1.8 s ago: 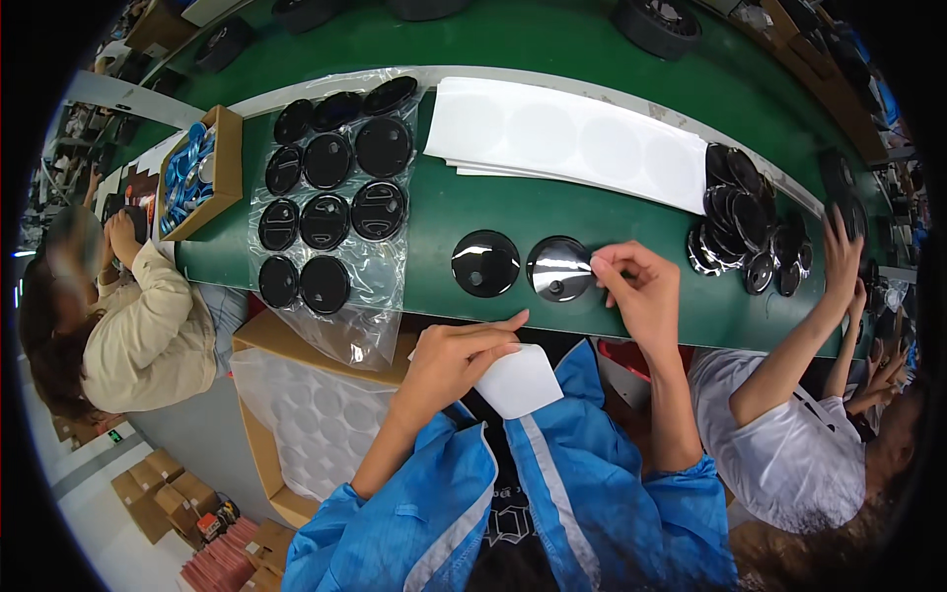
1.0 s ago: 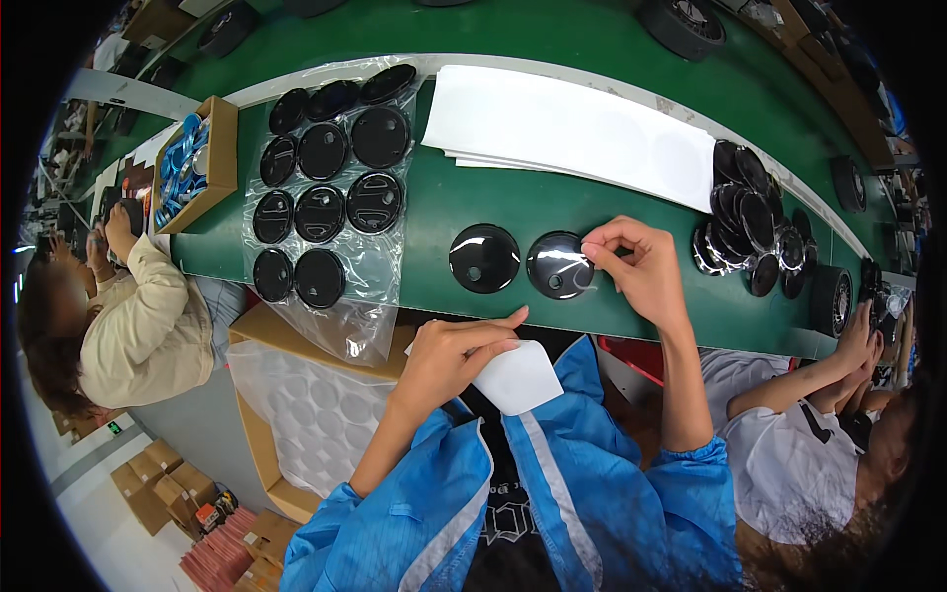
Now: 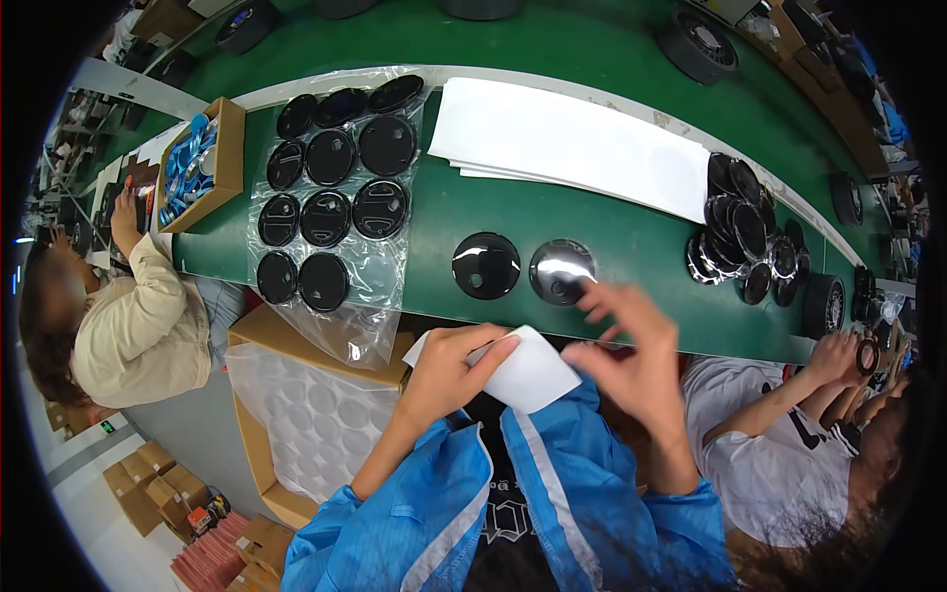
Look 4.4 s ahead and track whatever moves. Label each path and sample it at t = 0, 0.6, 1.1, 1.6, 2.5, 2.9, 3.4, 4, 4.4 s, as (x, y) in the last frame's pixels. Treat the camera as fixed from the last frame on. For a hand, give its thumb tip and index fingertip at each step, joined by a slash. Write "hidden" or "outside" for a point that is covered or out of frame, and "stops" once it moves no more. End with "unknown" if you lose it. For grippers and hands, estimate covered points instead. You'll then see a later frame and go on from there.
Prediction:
glossy black round cover: (485, 265) (485, 265) (485, 265) (485, 265) (485, 265) (485, 265) (485, 265) (514, 273) (713, 315)
white sticker backing sheet: (524, 370) (476, 383) (488, 382) (483, 356) (488, 367) (488, 367) (492, 367) (477, 382) (476, 382)
left hand: (513, 347)/(512, 339) (481, 383)/(483, 367) (475, 364)/(482, 359) (452, 340)/(455, 338) (479, 362)/(477, 351) (480, 361)/(477, 350) (476, 374)/(470, 366) (462, 366)/(458, 360) (463, 360)/(462, 356)
right hand: (569, 344)/(575, 297) (512, 399)/(497, 367) (512, 372)/(499, 346) (512, 393)/(504, 386) (521, 253)/(524, 248) (520, 254)/(523, 248) (567, 291)/(568, 247) (516, 294)/(514, 234) (695, 318)/(728, 300)

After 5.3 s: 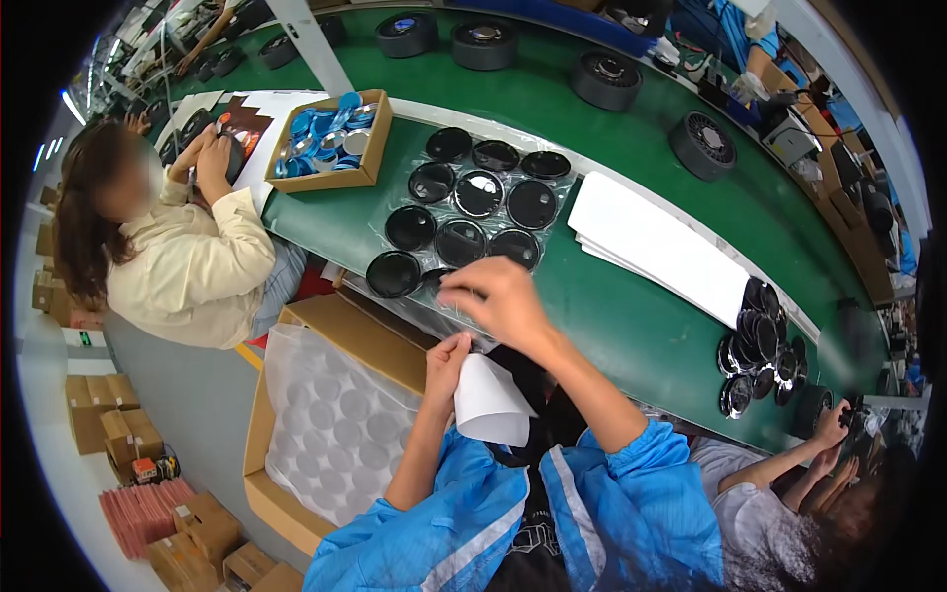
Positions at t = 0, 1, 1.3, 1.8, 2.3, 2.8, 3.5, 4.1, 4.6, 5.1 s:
glossy black round cover: (442, 287) (586, 324) stops
glossy black round cover: (394, 274) (394, 274) (394, 274) (425, 229) (644, 342) (637, 340) stops
white sticker backing sheet: (490, 400) (438, 416) (458, 392) (449, 374) (461, 443) (509, 412) (620, 338) (549, 414) (578, 402) (564, 398)
left hand: (466, 338)/(478, 336) (384, 355)/(419, 333) (415, 328)/(425, 329) (416, 319)/(423, 317) (443, 429)/(451, 401) (481, 422)/(490, 392) (561, 382)/(558, 327) (546, 425)/(556, 413) (575, 411)/(587, 404) (563, 372)/(560, 370)
right hand: (456, 292)/(455, 266) (573, 359)/(593, 294) (532, 351)/(548, 292) (428, 238)/(431, 232) (655, 354)/(677, 340) (594, 354)/(635, 300) (639, 367)/(697, 302) (582, 428)/(584, 409) (591, 419)/(601, 404) (668, 383)/(670, 377)

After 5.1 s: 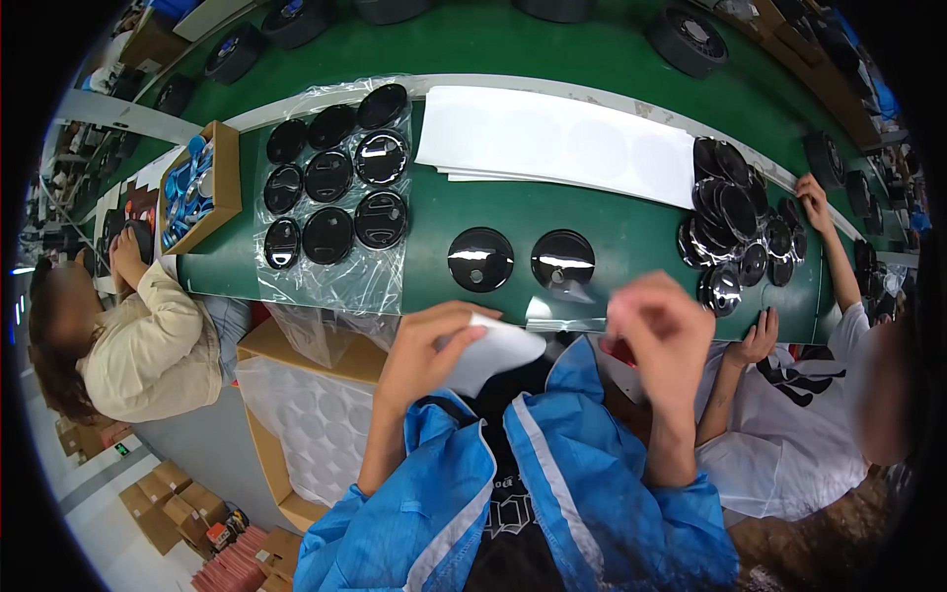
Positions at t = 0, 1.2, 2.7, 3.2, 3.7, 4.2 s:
glossy black round cover: (562, 259) (562, 259) (562, 259) (562, 259) (562, 259) (528, 265)
white sticker backing sheet: (493, 352) (509, 366) (475, 379) (475, 379) (481, 379) (436, 348)
left hand: (481, 325)/(480, 322) (494, 348)/(489, 347) (470, 360)/(459, 359) (473, 360)/(458, 361) (472, 362)/(462, 360) (375, 319)/(378, 311)
right hand: (605, 310)/(604, 302) (545, 353)/(552, 310) (521, 246)/(520, 240) (517, 246)/(517, 240) (518, 254)/(518, 236) (514, 282)/(513, 225)

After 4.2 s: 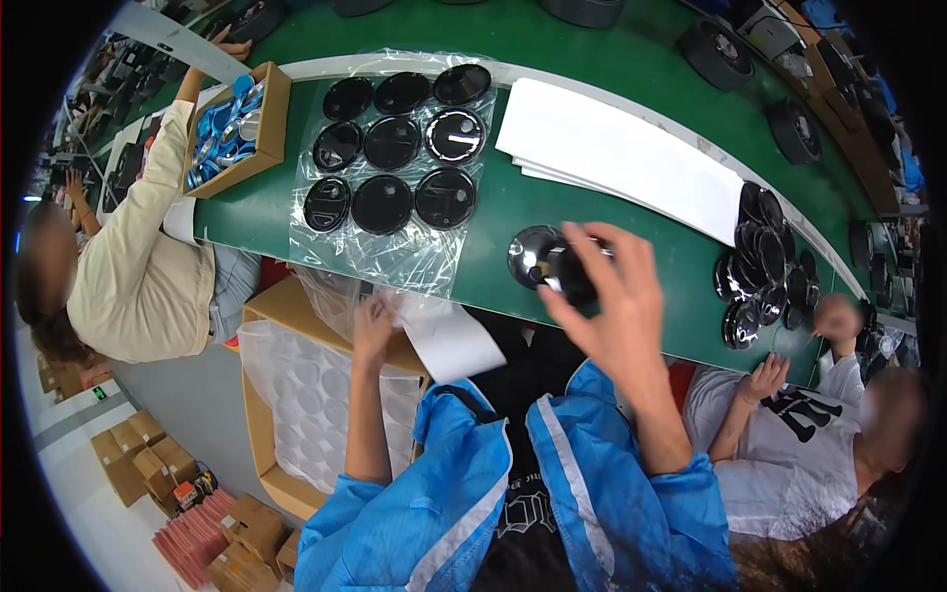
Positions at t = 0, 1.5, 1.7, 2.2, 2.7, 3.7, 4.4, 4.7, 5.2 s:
glossy black round cover: (579, 271) (726, 198) (726, 198) (726, 198) (726, 198) (730, 202) hidden hidden hidden
glossy black round cover: (444, 198) (434, 197) (523, 111) (562, 265) (622, 280) stops
glossy black round cover: (382, 204) (382, 204) (382, 204) (382, 204) (382, 208) (550, 260) stops
left hand: (393, 301)/(396, 294) (478, 300)/(465, 263) (478, 300)/(464, 261) (469, 297)/(459, 267) (446, 305)/(437, 273) (536, 289)/(541, 253) (601, 315)/(615, 264) (604, 317)/(620, 262) (580, 344)/(593, 293)
right hand: (563, 285)/(575, 230) (443, 225)/(444, 197) (537, 129)/(534, 135) (562, 286)/(589, 243) (381, 231)/(375, 198) (714, 202)/(734, 185) (773, 218)/(797, 192) (775, 256)/(791, 237) (627, 205)/(631, 184)

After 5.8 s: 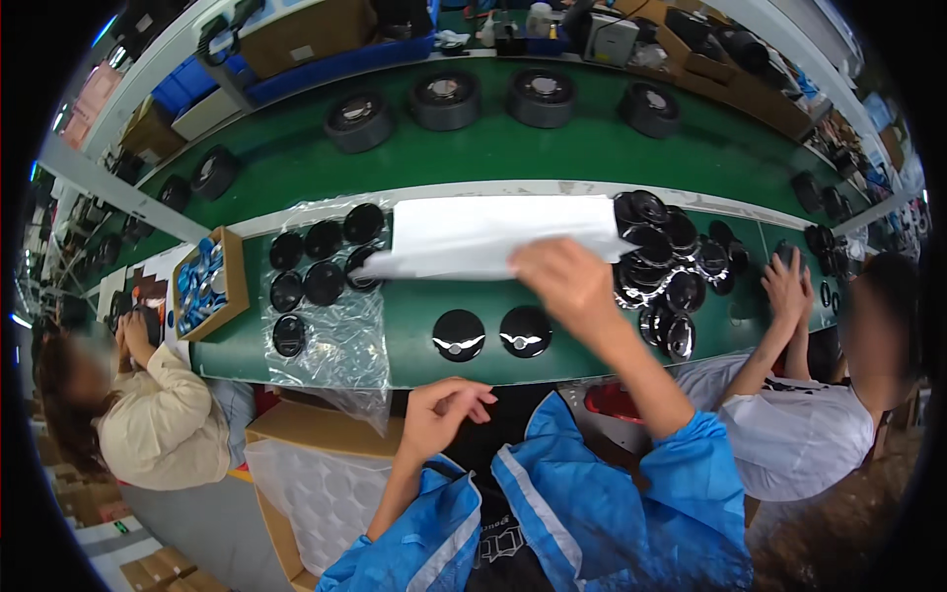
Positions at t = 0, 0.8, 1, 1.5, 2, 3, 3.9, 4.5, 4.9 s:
white sticker backing sheet: (496, 255) (484, 349) (484, 384) (499, 396) (506, 420) (503, 419) (506, 372) (453, 432) (451, 412)
clear round protective film: hidden hidden hidden hidden (550, 366) (530, 334) hidden hidden hidden
left hand: (477, 403)/(482, 389) (461, 352)/(470, 344) (473, 371)/(482, 369) (481, 381)/(486, 390) (491, 404)/(493, 397) (487, 401)/(492, 388) (490, 400)/(484, 396) (455, 440)/(457, 429) (423, 399)/(428, 396)
right hand: (523, 293)/(512, 279) (505, 349)/(491, 325) (504, 373)/(492, 354) (530, 411)/(516, 399) (575, 350)/(574, 346) (551, 319)/(550, 319) (546, 382)/(553, 344) (476, 434)/(464, 417) (494, 415)/(489, 407)

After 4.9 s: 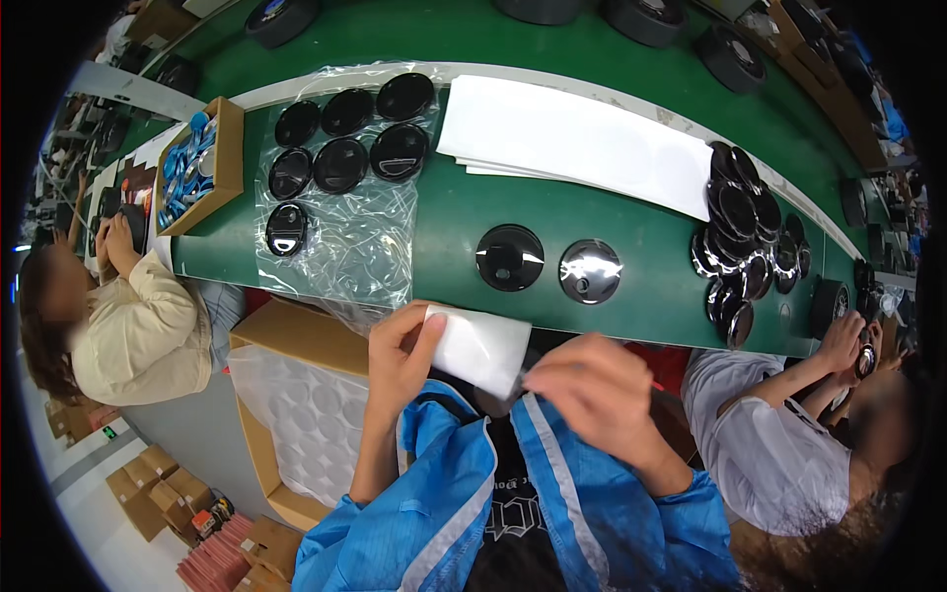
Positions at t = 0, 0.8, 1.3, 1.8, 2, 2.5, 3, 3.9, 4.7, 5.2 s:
glossy black round cover: (509, 258) (509, 258) (509, 258) (509, 258) (509, 258) (508, 254) (749, 242) hidden hidden hidden
glossy black round cover: (287, 229) (287, 229) (287, 229) (287, 229) (287, 229) (287, 229) (287, 229) (290, 228) (497, 264) (497, 264)
white sticker backing sheet: (479, 349) (492, 370) (495, 371) (498, 373) (497, 373) (506, 382) (491, 376) (399, 363) (387, 445) (432, 346)
left hand: (448, 327)/(454, 324) (495, 352)/(480, 349) (494, 352)/(483, 347) (494, 351)/(480, 350) (493, 351)/(480, 350) (486, 361)/(496, 358) (470, 351)/(472, 354) (377, 327)/(367, 345) (360, 412)/(362, 415) (429, 307)/(420, 313)
right hand: (542, 372)/(542, 363) (543, 244)/(545, 241) (541, 242)/(543, 240) (575, 272)/(576, 237) (594, 297)/(591, 253) (505, 282)/(506, 220) (732, 244)/(759, 210) (304, 245)/(295, 223) (544, 264)/(563, 229) (418, 201)/(401, 148)

